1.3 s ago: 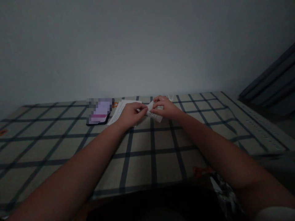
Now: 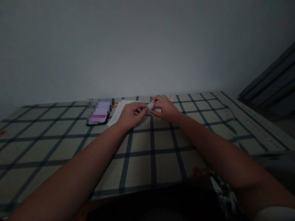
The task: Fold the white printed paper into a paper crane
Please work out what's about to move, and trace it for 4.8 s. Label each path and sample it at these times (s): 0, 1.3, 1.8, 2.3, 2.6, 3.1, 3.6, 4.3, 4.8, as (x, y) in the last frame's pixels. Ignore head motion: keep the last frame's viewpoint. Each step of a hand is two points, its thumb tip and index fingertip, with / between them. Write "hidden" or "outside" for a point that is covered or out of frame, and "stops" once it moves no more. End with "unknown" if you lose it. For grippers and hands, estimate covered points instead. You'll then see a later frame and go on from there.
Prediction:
small folded white printed paper: (152, 109) (149, 109) (147, 105) (147, 107) (147, 107) (147, 108) (147, 109) (148, 110) (146, 108)
left hand: (147, 109)/(148, 109) (146, 106)/(144, 96) (144, 102)/(143, 102) (149, 107)/(148, 107) (149, 107)/(149, 106) (147, 105)/(147, 107) (148, 106)/(149, 104) (148, 109)/(146, 105) (144, 103)/(143, 103)
right hand: (150, 112)/(151, 111) (152, 105)/(155, 107) (150, 108)/(151, 104) (150, 108)/(149, 108) (151, 107)/(149, 108) (150, 107)/(150, 100) (150, 107)/(151, 108) (151, 108)/(153, 110) (149, 110)/(149, 97)

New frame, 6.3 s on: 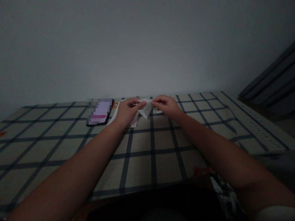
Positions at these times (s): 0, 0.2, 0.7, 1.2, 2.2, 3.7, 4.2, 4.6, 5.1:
left hand: (146, 104)/(143, 105) (146, 104)/(143, 105) (148, 107)/(145, 105) (140, 98)/(143, 95) (147, 105)/(146, 105) (146, 103)/(145, 103) (149, 107)/(147, 108) stops
right hand: (151, 104)/(151, 104) (151, 103)/(151, 105) (151, 105)/(151, 103) (153, 100)/(156, 100) (152, 104)/(152, 96) (152, 102)/(152, 97) (150, 107)/(151, 108) stops

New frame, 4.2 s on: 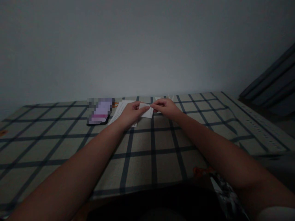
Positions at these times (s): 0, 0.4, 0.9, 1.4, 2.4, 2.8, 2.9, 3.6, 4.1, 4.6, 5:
small folded white printed paper: (147, 110) (149, 111) (148, 112) (148, 109) (148, 107) (149, 105) (149, 106) (147, 104) (151, 103) (153, 105) (150, 103)
right hand: (151, 107)/(151, 108) (151, 107)/(152, 108) (151, 108)/(152, 109) (151, 107)/(152, 108) (151, 111)/(151, 112) (152, 108)/(153, 108) (151, 109)/(153, 109) (157, 105)/(153, 106) (153, 105)/(154, 107) (152, 107)/(154, 109) (155, 104)/(154, 106)

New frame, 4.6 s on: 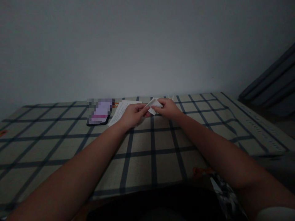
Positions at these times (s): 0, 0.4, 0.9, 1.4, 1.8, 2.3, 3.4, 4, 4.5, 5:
small folded white printed paper: (153, 106) (150, 103) (151, 106) (151, 113) (151, 112) (150, 112) (149, 113) (149, 111) (150, 107) (152, 111)
left hand: (151, 107)/(152, 111) (148, 104)/(149, 107) (148, 105)/(146, 106) (149, 107)/(148, 110) (150, 107)/(149, 109) (150, 109)/(150, 109) (147, 109)/(147, 108) (144, 106)/(145, 104) (142, 101)/(142, 100) (150, 110)/(150, 110)

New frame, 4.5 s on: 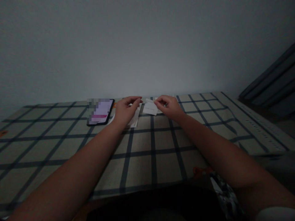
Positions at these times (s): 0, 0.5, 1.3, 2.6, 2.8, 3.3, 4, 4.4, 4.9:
left hand: (142, 101)/(142, 99) (150, 110)/(149, 110) (147, 108)/(147, 107) (145, 106)/(145, 105) (146, 107)/(146, 106) (141, 105)/(142, 103) (148, 107)/(143, 114) (146, 109)/(145, 113) (145, 104)/(145, 107)
right hand: (155, 104)/(155, 106) (152, 107)/(152, 107) (152, 107)/(152, 107) (152, 106)/(152, 106) (151, 107)/(152, 109) (153, 104)/(155, 107) (152, 104)/(156, 106) (151, 109)/(151, 109) (151, 110)/(148, 101)

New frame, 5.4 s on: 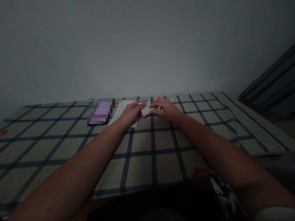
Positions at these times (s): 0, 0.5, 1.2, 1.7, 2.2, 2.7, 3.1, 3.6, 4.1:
left hand: (147, 104)/(149, 104) (148, 104)/(147, 108) (148, 104)/(147, 108) (150, 106)/(150, 107) (151, 110)/(151, 104) (150, 109)/(151, 104) (152, 111)/(149, 100) stops
right hand: (150, 113)/(149, 109) (150, 113)/(149, 109) (150, 113)/(150, 109) (153, 108)/(153, 109) (154, 105)/(154, 108) (154, 108)/(152, 108) (152, 111)/(150, 108) (152, 108)/(147, 106) (152, 108)/(147, 106)

